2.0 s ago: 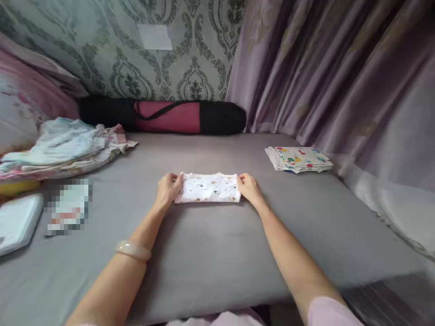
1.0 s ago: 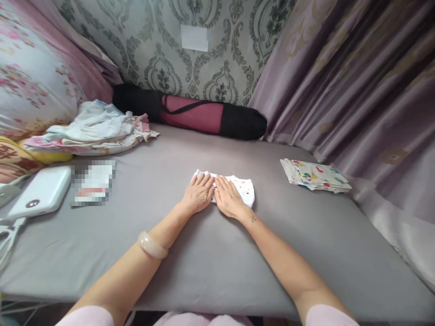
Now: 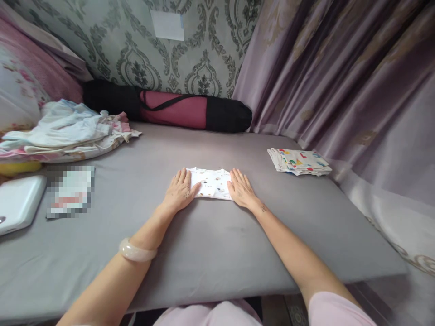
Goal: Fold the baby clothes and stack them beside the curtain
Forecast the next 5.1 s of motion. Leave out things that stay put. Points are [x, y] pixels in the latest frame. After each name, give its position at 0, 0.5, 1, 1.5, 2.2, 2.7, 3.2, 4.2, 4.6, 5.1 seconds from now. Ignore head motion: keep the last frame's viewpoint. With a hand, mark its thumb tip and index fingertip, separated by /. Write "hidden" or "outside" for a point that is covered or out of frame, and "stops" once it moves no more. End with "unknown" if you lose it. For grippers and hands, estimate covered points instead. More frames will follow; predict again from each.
left hand: [199, 184]/[190, 172] [192, 181]/[189, 173] [196, 186]/[192, 176] [196, 185]/[194, 175] [174, 173]/[180, 168] [169, 172]/[174, 168] [174, 172]/[178, 168] [210, 177]/[209, 163] [208, 183]/[208, 174] [204, 180]/[199, 171]
right hand: [229, 182]/[231, 172] [239, 182]/[242, 172] [226, 184]/[230, 173] [211, 181]/[210, 170] [197, 183]/[199, 171] [189, 181]/[192, 170] [176, 182]/[181, 170] [217, 178]/[218, 162] [214, 184]/[214, 172] [223, 183]/[226, 171]

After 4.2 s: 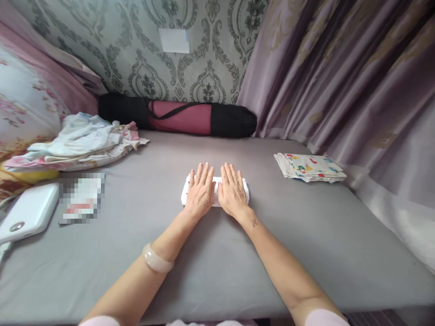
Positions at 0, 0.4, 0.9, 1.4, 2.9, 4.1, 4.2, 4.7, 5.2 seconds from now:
white speckled baby garment: [215, 191] [215, 191] [217, 191] [215, 192] [220, 175] [216, 197] [216, 196] [217, 197] [213, 197]
left hand: [213, 184]/[213, 170] [212, 190]/[211, 181] [208, 188]/[203, 178] [200, 184]/[193, 176] [194, 163]/[192, 159] [208, 187]/[213, 182] [210, 190]/[212, 182] [213, 193]/[204, 181] [197, 187]/[193, 178]
right hand: [220, 186]/[221, 170] [217, 192]/[218, 179] [227, 190]/[230, 178] [234, 187]/[239, 178] [252, 170]/[253, 169] [221, 189]/[218, 178] [216, 192]/[214, 181] [220, 193]/[223, 181] [230, 189]/[235, 180]

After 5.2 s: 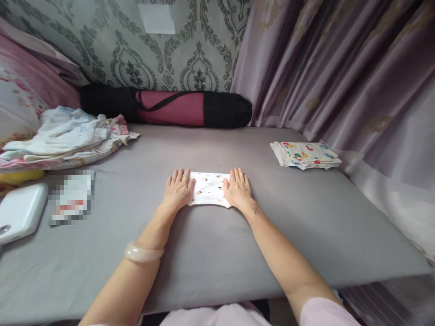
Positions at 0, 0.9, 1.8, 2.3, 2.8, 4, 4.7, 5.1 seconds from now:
white speckled baby garment: [209, 189] [211, 189] [215, 187] [214, 189] [213, 188] [212, 189] [225, 189] [299, 190]
left hand: [192, 180]/[188, 171] [195, 177]/[193, 171] [173, 166]/[184, 169] [169, 163]/[179, 165] [204, 181]/[207, 172] [189, 181]/[180, 185] [218, 173]/[208, 155] [285, 181]/[279, 174]
right hand: [226, 180]/[231, 171] [222, 180]/[228, 170] [193, 188]/[194, 174] [177, 186]/[182, 173] [208, 186]/[208, 174] [242, 181]/[243, 183] [252, 192]/[256, 185] [326, 200]/[324, 191]

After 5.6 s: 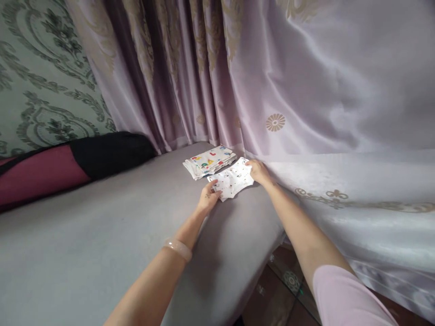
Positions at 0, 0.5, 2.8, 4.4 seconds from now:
white speckled baby garment: [232, 179] [230, 180] [37, 279] [37, 279]
left hand: [221, 192]/[218, 180] [219, 191]/[217, 187] [55, 300]/[71, 271] unknown
right hand: [254, 170]/[245, 165] [251, 173]/[245, 171] [183, 204]/[180, 189] outside/[71, 303]

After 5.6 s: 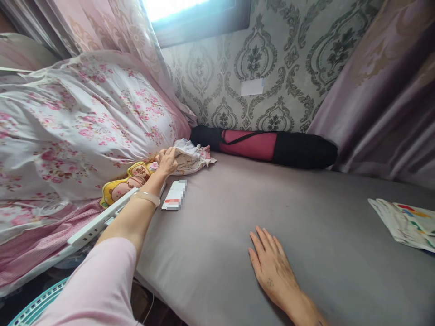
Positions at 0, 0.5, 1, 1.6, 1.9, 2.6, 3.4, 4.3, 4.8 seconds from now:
baby top with blue trim: [184, 152] [193, 149] [251, 172] [287, 196] [277, 202] [293, 223] [284, 228] [327, 221] [338, 223]
left hand: [175, 161]/[177, 149] [191, 135]/[188, 119] [241, 143]/[234, 115] [280, 189]/[286, 163] [255, 185]/[269, 171] [274, 213]/[277, 210] [284, 212]/[280, 217] [307, 240]/[295, 240] [298, 226]/[297, 231]
right hand: [250, 251]/[250, 234] [250, 251]/[251, 234] [262, 244]/[261, 226] [275, 238]/[279, 216] [297, 231]/[302, 221] [363, 235]/[357, 224] [286, 216]/[280, 211] [343, 190]/[341, 192] [366, 190]/[364, 191]

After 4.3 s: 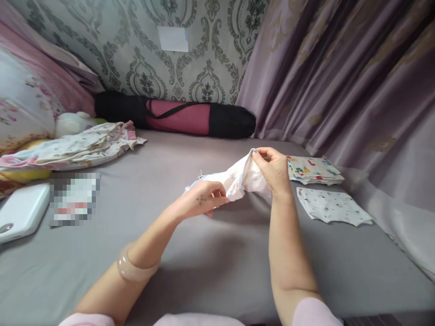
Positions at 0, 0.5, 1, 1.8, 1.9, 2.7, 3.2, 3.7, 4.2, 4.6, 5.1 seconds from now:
baby top with blue trim: [238, 180] [244, 178] [244, 227] [215, 204] [215, 177] [219, 179] [219, 168] [215, 165] [219, 177] [223, 289] [210, 236]
left hand: [229, 198]/[222, 201] [224, 189]/[225, 193] [182, 176]/[189, 161] [194, 152]/[190, 155] [187, 121]/[186, 125] [192, 141]/[193, 139] [195, 136]/[197, 135] [186, 120]/[186, 122] [170, 128]/[176, 115] unknown
right hand: [252, 151]/[253, 153] [265, 148]/[264, 149] [286, 166]/[286, 160] [245, 162]/[245, 164] [256, 137]/[252, 139] [248, 154]/[245, 153] [249, 153]/[245, 151] [257, 128]/[254, 131] [281, 138]/[271, 134] [344, 196]/[337, 184] [232, 185]/[232, 187]

